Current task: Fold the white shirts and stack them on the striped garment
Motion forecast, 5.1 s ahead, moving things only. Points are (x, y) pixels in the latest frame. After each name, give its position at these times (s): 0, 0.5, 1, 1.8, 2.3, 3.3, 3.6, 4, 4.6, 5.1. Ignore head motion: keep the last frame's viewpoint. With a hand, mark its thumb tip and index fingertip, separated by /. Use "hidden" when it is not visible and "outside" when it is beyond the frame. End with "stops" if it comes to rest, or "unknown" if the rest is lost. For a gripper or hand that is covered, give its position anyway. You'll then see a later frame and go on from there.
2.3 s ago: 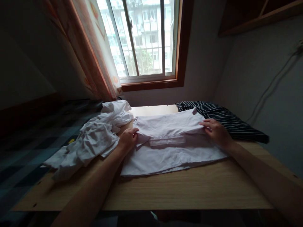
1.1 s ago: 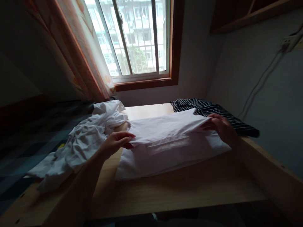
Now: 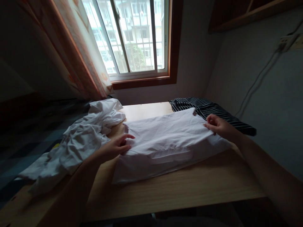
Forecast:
left hand: (134, 147)/(135, 140) (135, 155)/(135, 148) (152, 167)/(158, 158) (151, 157)/(156, 157) (152, 157)/(155, 158) (156, 160)/(159, 157) (154, 157)/(155, 144) (152, 154)/(151, 142) (161, 141)/(158, 131) (161, 142)/(157, 131)
right hand: (203, 125)/(208, 124) (202, 129)/(201, 128) (193, 153)/(189, 150) (195, 155)/(188, 155) (193, 150)/(190, 150) (188, 145)/(183, 143) (183, 155)/(176, 142) (184, 151)/(181, 140) (181, 144)/(180, 140) (158, 129)/(157, 124)

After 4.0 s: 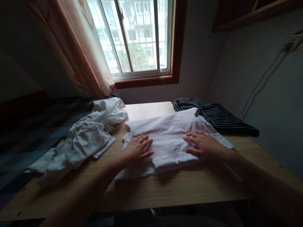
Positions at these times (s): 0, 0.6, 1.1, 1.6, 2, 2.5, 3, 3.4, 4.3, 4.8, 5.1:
left hand: (153, 152)/(152, 140) (162, 140)/(159, 130) (162, 140)/(159, 130) (156, 126)/(150, 122) (145, 124)/(140, 120) (145, 124)/(139, 120) (144, 124)/(139, 120) (145, 124)/(139, 120) (150, 127)/(150, 122) (162, 150)/(158, 138) (163, 153)/(158, 139)
right hand: (185, 150)/(182, 139) (181, 143)/(181, 139) (159, 128)/(158, 123) (159, 129)/(159, 123) (159, 129)/(160, 122) (167, 123)/(170, 117) (179, 119)/(183, 113) (183, 115)/(188, 111) (160, 143)/(161, 133) (163, 140)/(161, 133) (161, 140)/(162, 131)

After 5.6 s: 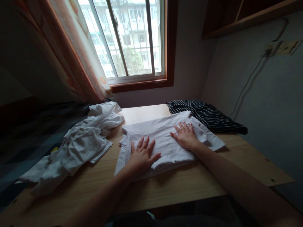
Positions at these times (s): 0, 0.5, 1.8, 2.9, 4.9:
folded white shirt: (165, 143) (164, 142) (162, 143) (162, 142) (205, 109)
left hand: (160, 154)/(154, 141) (158, 152)/(154, 141) (130, 140)/(120, 139) (131, 138)/(128, 136) (178, 95)/(177, 84)
right hand: (171, 133)/(175, 125) (182, 124)/(185, 119) (191, 122)/(197, 121) (185, 121)/(191, 121) (216, 110)/(221, 109)

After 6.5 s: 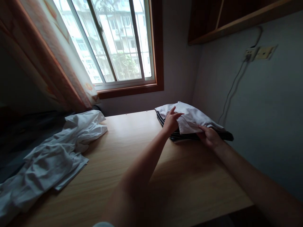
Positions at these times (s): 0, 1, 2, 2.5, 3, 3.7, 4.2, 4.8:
folded white shirt: (192, 118) (189, 123) (186, 122) (186, 127) stops
crumpled white shirt: (50, 158) (50, 158) (50, 158) (50, 158) (47, 165) (46, 165) (51, 163) (103, 172)
left hand: (177, 121)/(184, 114) (170, 134)/(175, 128) (181, 138)/(183, 134) (152, 153)/(155, 147) (73, 147)/(66, 138) (39, 140)/(43, 148) (85, 146)/(96, 147) (162, 216)/(176, 194)
right hand: (196, 125)/(198, 123) (219, 126)/(220, 119) (189, 136)/(187, 129) (189, 137)/(185, 137) (155, 152)/(152, 154) (151, 162)/(149, 165) (150, 162)/(148, 165) (150, 153)/(149, 159)

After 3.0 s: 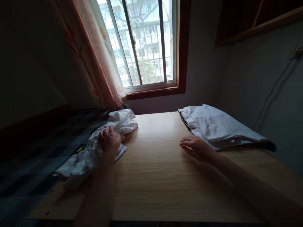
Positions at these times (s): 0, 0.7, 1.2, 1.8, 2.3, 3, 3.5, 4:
crumpled white shirt: (103, 144) (104, 143) (120, 138) (149, 152) (153, 160) (149, 164) (146, 162) (150, 164)
left hand: (118, 134)/(113, 127) (102, 125)/(103, 131) (138, 130)/(143, 133) (202, 194)/(214, 180) (158, 134)/(158, 133) (163, 152)/(162, 148) (157, 146)/(151, 138) (159, 147)/(160, 140)
right hand: (184, 147)/(180, 148) (180, 155)/(177, 157) (179, 155)/(177, 157) (181, 146)/(178, 152) (184, 146)/(178, 143) (179, 171)/(172, 174) (183, 146)/(181, 150) (191, 138)/(187, 137)

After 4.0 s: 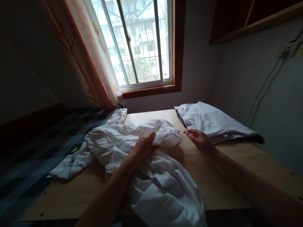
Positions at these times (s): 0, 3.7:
left hand: (156, 145)/(157, 137) (128, 128)/(128, 129)

